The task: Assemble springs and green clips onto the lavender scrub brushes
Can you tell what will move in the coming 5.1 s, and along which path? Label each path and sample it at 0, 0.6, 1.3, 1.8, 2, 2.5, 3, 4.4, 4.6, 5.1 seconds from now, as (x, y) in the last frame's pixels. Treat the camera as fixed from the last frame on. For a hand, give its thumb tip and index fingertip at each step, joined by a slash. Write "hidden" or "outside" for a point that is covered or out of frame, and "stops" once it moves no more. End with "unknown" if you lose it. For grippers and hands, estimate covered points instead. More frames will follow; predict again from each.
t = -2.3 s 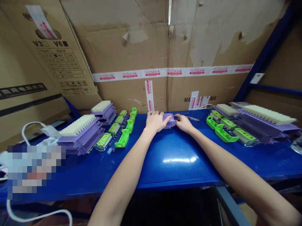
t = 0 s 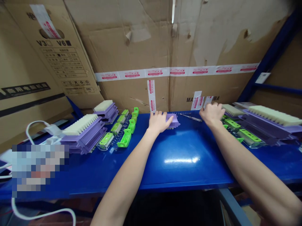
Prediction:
flat green clip plate: hidden hidden hidden hidden (211, 105) (183, 116) (185, 117) stops
clear case with beige insert: hidden hidden hidden hidden (211, 108) (182, 119) stops
right hand: (203, 108)/(207, 108) (214, 112)/(217, 110) (216, 115)/(217, 113) unknown

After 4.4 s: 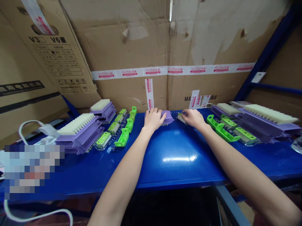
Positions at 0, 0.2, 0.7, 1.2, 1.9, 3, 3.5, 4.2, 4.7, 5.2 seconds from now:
lavender scrub brush: (160, 117) (160, 117) (160, 117) (160, 117) (160, 117) (160, 117) (158, 117) (158, 117) (152, 115) (150, 116)
flat green clip plate: (184, 115) (183, 115) (184, 114) (184, 114) (182, 115) (175, 116) (174, 119) (171, 124) stops
left hand: (165, 114)/(161, 112) (165, 114)/(161, 112) (165, 114)/(161, 112) (165, 114)/(161, 112) (165, 113)/(161, 112) (165, 113)/(160, 112) (165, 113)/(160, 112) (164, 113)/(159, 112) (158, 111)/(156, 110) (169, 121)/(168, 116)
right hand: (183, 115)/(182, 113) (182, 115)/(182, 113) (184, 113)/(183, 113) (185, 113)/(184, 113) (184, 115)/(183, 112) (176, 116)/(173, 112) (173, 122)/(172, 118) (176, 117)/(173, 113) (180, 117)/(180, 114) (188, 115)/(188, 112)

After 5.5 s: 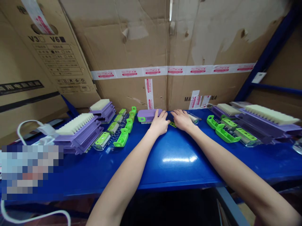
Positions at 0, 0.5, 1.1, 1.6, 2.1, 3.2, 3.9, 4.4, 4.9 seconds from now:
metal coil spring: hidden hidden (175, 112) (172, 109) (169, 106) (170, 115) (171, 115) (172, 116) (176, 117)
left hand: (167, 124)/(168, 122) (168, 124)/(167, 121) (168, 124)/(166, 120) (166, 118)/(168, 112) (166, 113)/(165, 111) (168, 117)/(170, 113) (167, 114)/(169, 113) (167, 116)/(168, 115) (167, 126)/(165, 122)
right hand: (175, 118)/(171, 113) (169, 117)/(169, 114) (173, 119)/(171, 117) (169, 118)/(166, 117) (172, 110)/(172, 113) (171, 112)/(171, 112) (170, 115)/(170, 113) stops

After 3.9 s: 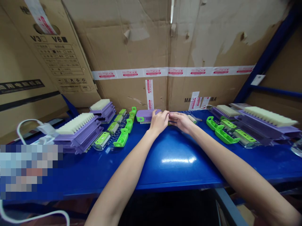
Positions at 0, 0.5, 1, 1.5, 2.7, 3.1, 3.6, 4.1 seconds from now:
flat green clip plate: (170, 124) (170, 124) (168, 124) (168, 119) (162, 116) (166, 119) stops
metal coil spring: (171, 116) (172, 116) (176, 117) (177, 117) (177, 118) stops
left hand: (167, 115)/(169, 114) (167, 117)/(168, 115) (167, 126)/(165, 123) (165, 119)/(167, 119) (160, 120)/(162, 117) (166, 120)/(169, 113) (170, 120)/(170, 113) (169, 122)/(171, 114)

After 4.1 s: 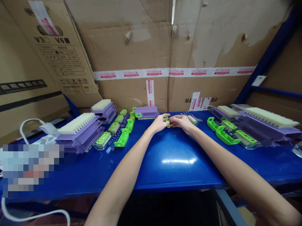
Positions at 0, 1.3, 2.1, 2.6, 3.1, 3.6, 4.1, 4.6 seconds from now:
flat green clip plate: (168, 121) (165, 120) (163, 117) (166, 118) (164, 117) (166, 115) stops
left hand: (169, 122)/(171, 115) (166, 126)/(169, 118) (161, 118)/(161, 118) (165, 117)/(163, 121) (166, 115)/(166, 118) (166, 115)/(166, 119) (170, 117)/(171, 116) (171, 119)/(169, 116)

